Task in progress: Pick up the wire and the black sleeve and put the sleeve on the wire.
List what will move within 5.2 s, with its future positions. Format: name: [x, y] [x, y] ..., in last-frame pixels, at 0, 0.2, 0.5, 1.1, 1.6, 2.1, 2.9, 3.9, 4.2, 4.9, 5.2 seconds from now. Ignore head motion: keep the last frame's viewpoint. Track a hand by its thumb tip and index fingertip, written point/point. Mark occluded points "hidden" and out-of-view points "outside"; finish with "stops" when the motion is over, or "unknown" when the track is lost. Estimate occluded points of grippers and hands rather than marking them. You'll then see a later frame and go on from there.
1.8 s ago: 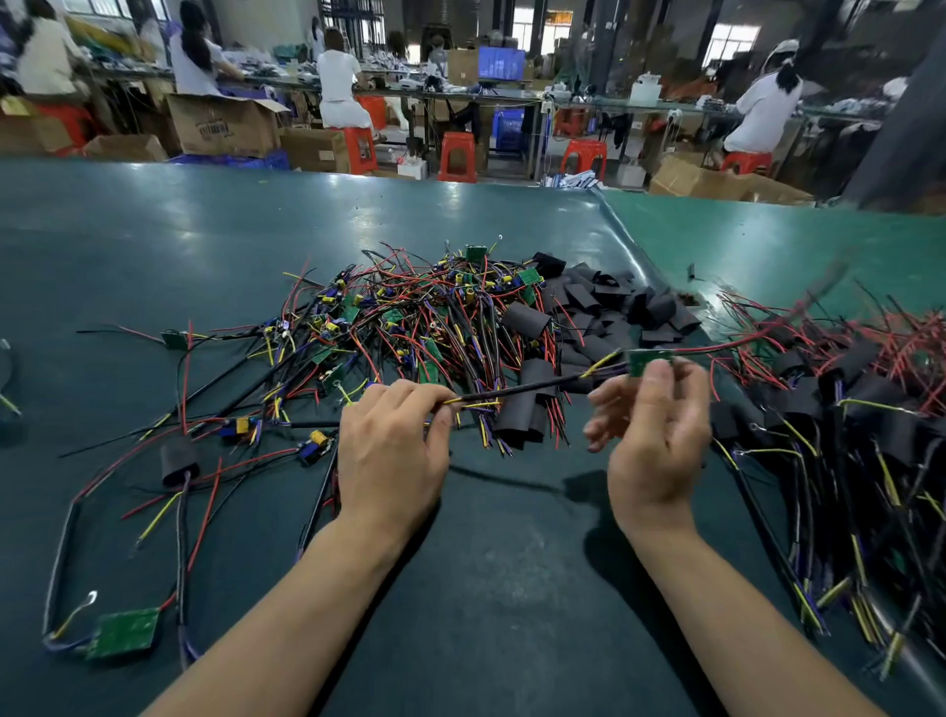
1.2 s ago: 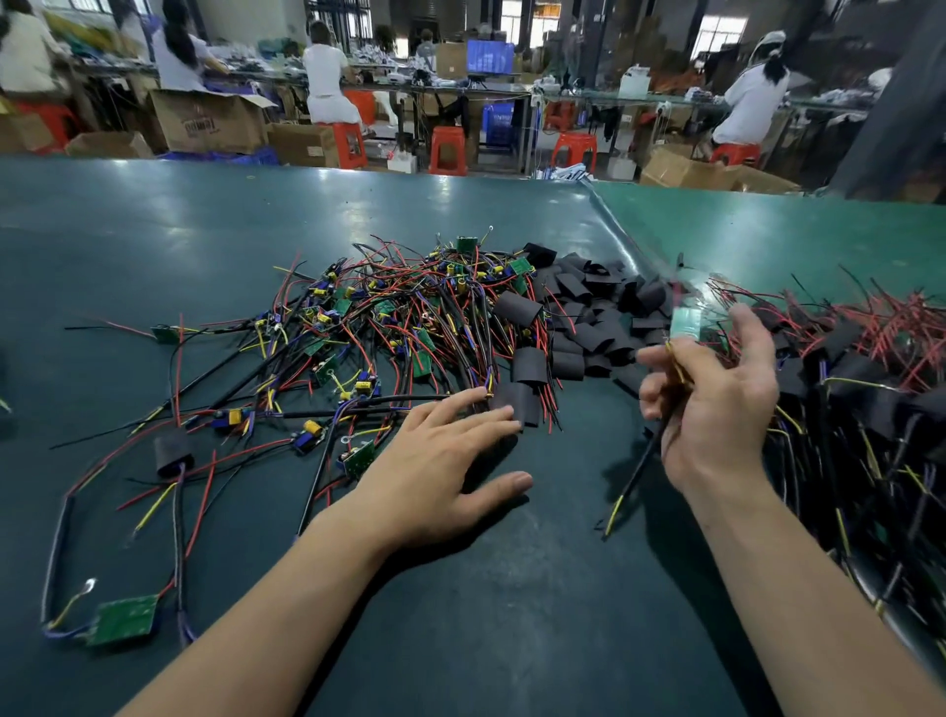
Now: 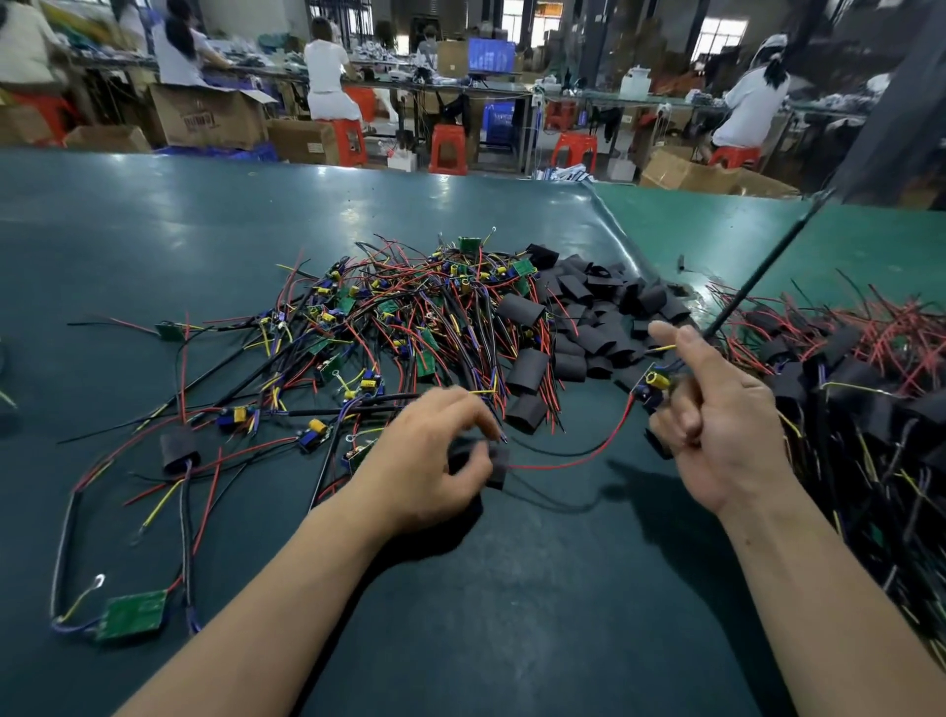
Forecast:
wire with green circuit board: [659, 380] [654, 383] [648, 380] [667, 355] [655, 364] [650, 369] [635, 381] [530, 410] [535, 410] [522, 414] [517, 411]
black sleeve: [485, 461] [480, 468] [473, 469] [467, 425] [464, 417] [466, 420] [478, 434] [490, 430] stops
left hand: [488, 449]/[486, 444] [478, 474]/[505, 450] [509, 476]/[514, 450] [492, 436]/[481, 392] [488, 428]/[470, 386] [489, 429]/[473, 390] [502, 446]/[485, 412] [515, 444]/[502, 402] [516, 441]/[504, 403] [515, 439]/[506, 393] [517, 436]/[497, 385]
right hand: [685, 326]/[649, 326] [681, 326]/[642, 353] [681, 334]/[650, 361] [631, 355]/[634, 356] [612, 381]/[616, 357] [610, 395]/[612, 365] [595, 401]/[597, 374] [541, 393]/[543, 398] [545, 392]/[541, 404] [520, 412]/[531, 417] [522, 412]/[523, 412]

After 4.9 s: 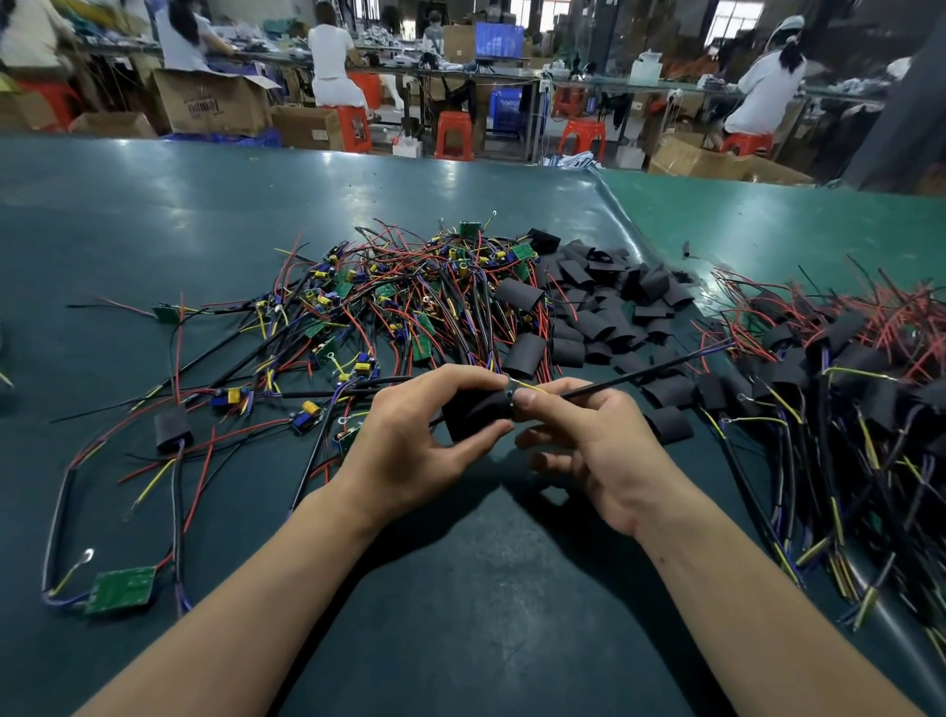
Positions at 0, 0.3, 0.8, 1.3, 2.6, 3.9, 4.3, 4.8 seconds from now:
wire with green circuit board: [514, 396] [509, 393] [525, 383] [529, 379] hidden hidden hidden hidden
black sleeve: [476, 412] [478, 405] [512, 383] [513, 379] hidden hidden hidden hidden
wire with green circuit board: [361, 365] [361, 365] [361, 365] [361, 365] [364, 371] [576, 379] [539, 409] [595, 371]
black sleeve: [522, 396] [522, 396] [522, 396] [522, 396] [522, 396] [522, 396] [522, 396] [470, 457]
left hand: [507, 421]/[499, 375] [509, 418]/[489, 367] [485, 393]/[478, 358] [491, 403]/[482, 354] [351, 383]/[355, 361] [467, 366]/[463, 362] [463, 391]/[466, 390] [486, 471]/[511, 451]
right hand: [513, 395]/[523, 400] [514, 394]/[516, 394] [542, 380]/[543, 380] [568, 346]/[521, 375] [661, 342]/[638, 356] [582, 341]/[561, 383] [541, 357]/[539, 400] [589, 334]/[588, 347]

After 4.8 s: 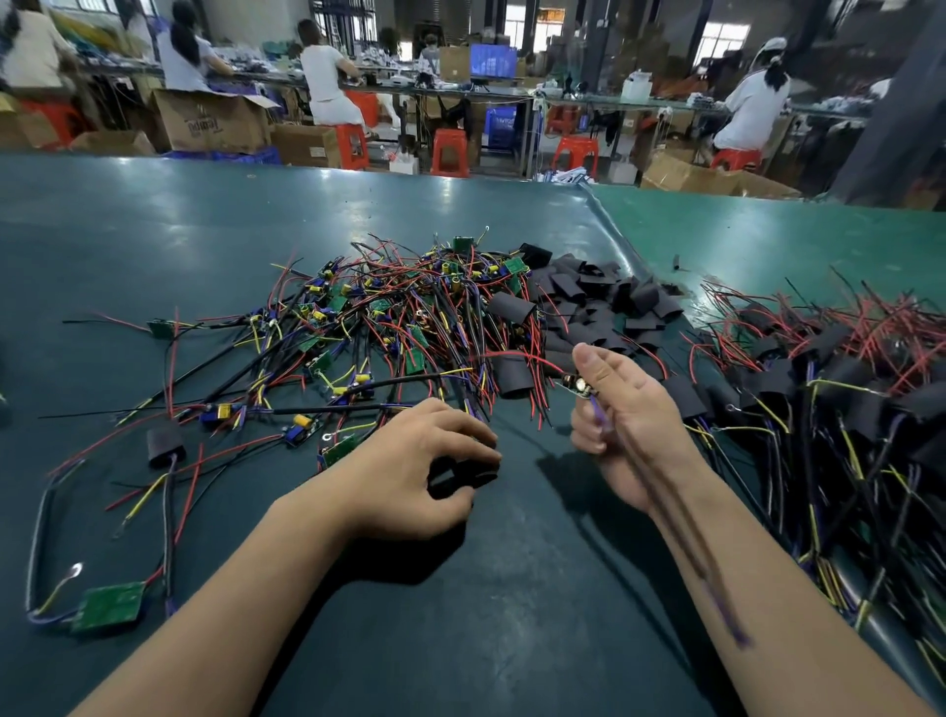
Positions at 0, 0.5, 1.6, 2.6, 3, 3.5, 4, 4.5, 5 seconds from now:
wire with green circuit board: [582, 384] [605, 330] [621, 349] [528, 388] [508, 398] [509, 402] [519, 401] [517, 394] [522, 388]
black sleeve: [461, 470] [462, 464] [448, 400] [479, 409] [474, 413] [473, 414] [482, 406] [480, 401] [496, 391]
left hand: [477, 484]/[502, 464] [440, 456]/[493, 447] [462, 415]/[446, 357] [487, 427]/[487, 365] [486, 425]/[488, 369] [481, 420]/[493, 370] [483, 415]/[496, 376] [482, 421]/[495, 368] [482, 410]/[488, 376]
right hand: [577, 347]/[578, 360] [609, 342]/[591, 329] [623, 344]/[625, 331] [531, 399]/[540, 377] [522, 413]/[519, 386] [524, 419]/[518, 389] [536, 422]/[525, 396] [530, 409]/[524, 384] [528, 408]/[523, 386]

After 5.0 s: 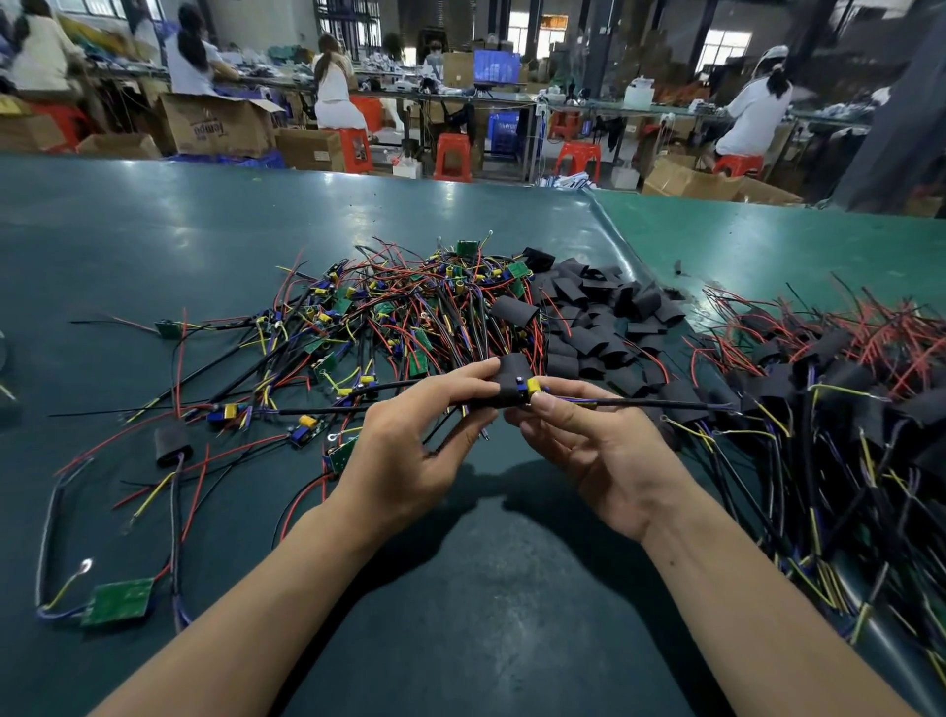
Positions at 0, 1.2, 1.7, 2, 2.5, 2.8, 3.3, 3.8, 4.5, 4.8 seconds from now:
wire with green circuit board: [526, 389] [502, 389] [626, 329] hidden hidden hidden hidden hidden hidden hidden
black sleeve: [500, 392] [487, 390] [626, 329] hidden hidden hidden hidden hidden hidden hidden
wire with green circuit board: [301, 430] [301, 430] [301, 430] [301, 430] [311, 419] [355, 369] [546, 389] [638, 427] [641, 453] [600, 466]
left hand: [486, 410]/[492, 377] [485, 410]/[490, 360] [467, 392]/[468, 354] [451, 419]/[442, 398] [369, 392]/[374, 378] [367, 355]/[385, 322] [488, 426]/[503, 395] [487, 441]/[493, 421] [488, 443]/[491, 437] [489, 442]/[492, 436]
right hand: [532, 409]/[527, 387] [515, 386]/[477, 379] [625, 339]/[636, 334] [700, 373]/[698, 373] [657, 379]/[643, 372] [580, 383]/[568, 381] [581, 360]/[564, 351] [621, 348]/[609, 382] [591, 418]/[632, 428] [549, 417]/[573, 401]

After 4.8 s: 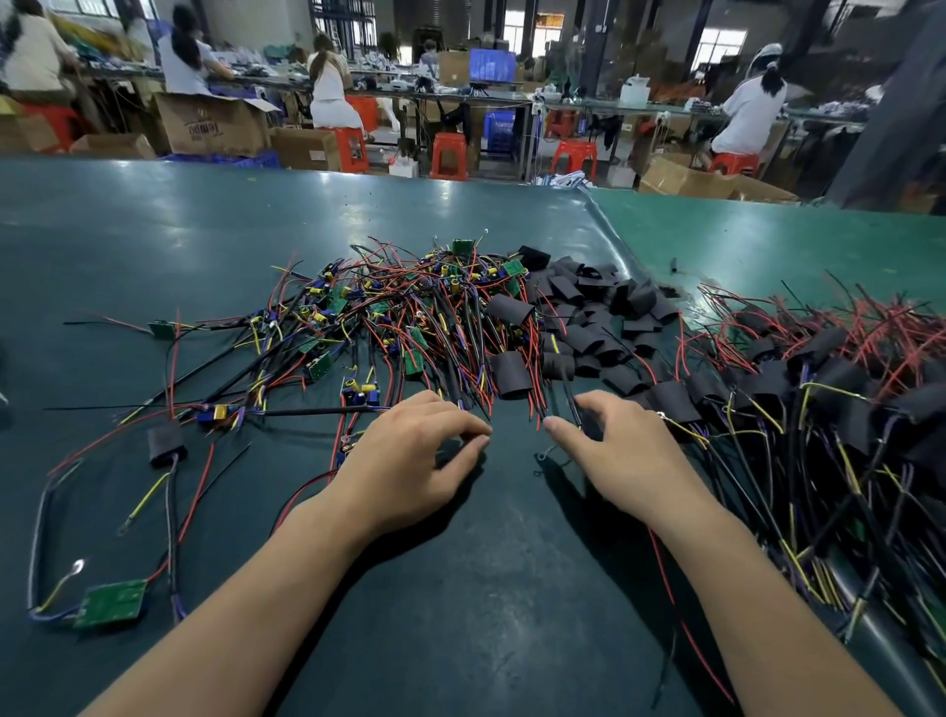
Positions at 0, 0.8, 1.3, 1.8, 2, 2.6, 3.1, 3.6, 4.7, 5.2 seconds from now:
wire with green circuit board: [621, 461] [621, 461] [621, 461] [587, 430] [592, 406] [637, 409] [650, 406] [637, 410] [522, 422] [514, 437]
black sleeve: [510, 374] [510, 374] [533, 385] [514, 479] [493, 482] [450, 455] [448, 423] [444, 418] [479, 434] [482, 438]
left hand: [484, 440]/[487, 435] [485, 438]/[487, 430] [485, 443]/[488, 439] [528, 500]/[527, 437] [529, 511]/[507, 486] [466, 464]/[480, 420] [457, 436]/[458, 367] [459, 431]/[456, 364] [490, 448]/[507, 380] [497, 450]/[502, 383]
right hand: [544, 415]/[568, 399] [541, 419]/[557, 310] [521, 395]/[523, 335] [578, 398]/[556, 372] [581, 401]/[583, 367] [599, 409]/[612, 374] [602, 406]/[622, 379] [592, 416]/[610, 388] [549, 394]/[534, 393] [520, 421]/[517, 418]

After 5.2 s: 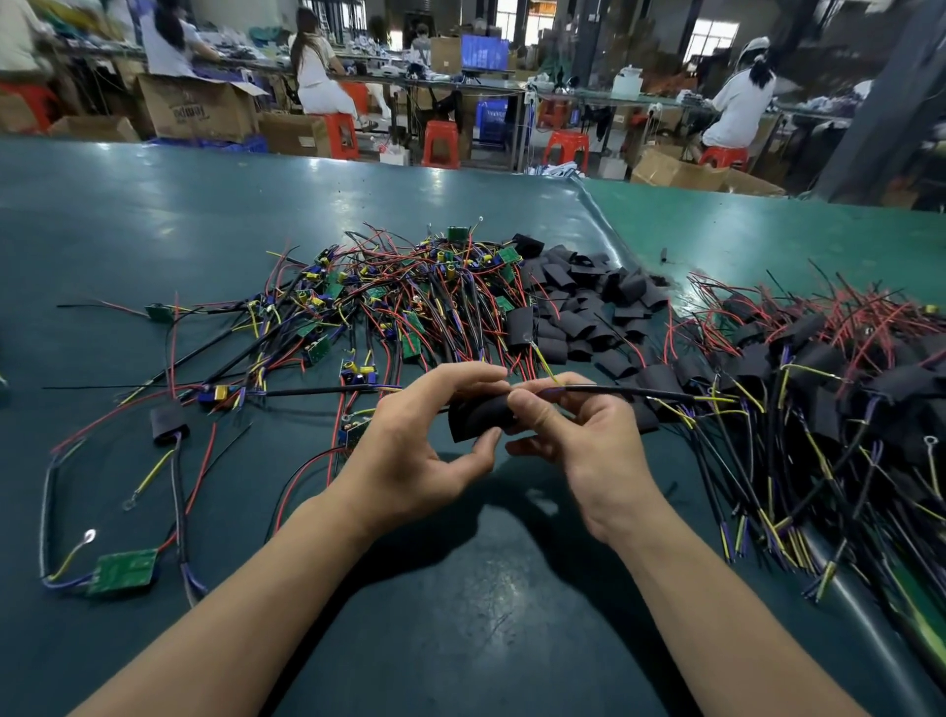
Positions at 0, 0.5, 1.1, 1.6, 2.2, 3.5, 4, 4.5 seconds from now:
wire with green circuit board: [514, 405] [509, 405] [660, 325] hidden hidden hidden hidden hidden
black sleeve: [480, 414] [481, 412] [661, 325] hidden hidden hidden hidden hidden
wire with green circuit board: [214, 396] [214, 396] [214, 396] [214, 396] [477, 359] [538, 338] [540, 396] [660, 368]
left hand: [494, 427]/[499, 362] [495, 426]/[498, 359] [472, 395]/[465, 353] [394, 392]/[386, 385] [527, 452]/[564, 437] [440, 372]/[435, 360] [391, 424]/[418, 395] [391, 391]/[396, 367]
right hand: [516, 398]/[513, 396] [509, 403]/[515, 394] [654, 336]/[645, 349] [634, 377]/[635, 378] [511, 417]/[499, 380] [540, 358]/[531, 356] [532, 402]/[529, 375] [668, 326]/[641, 352]

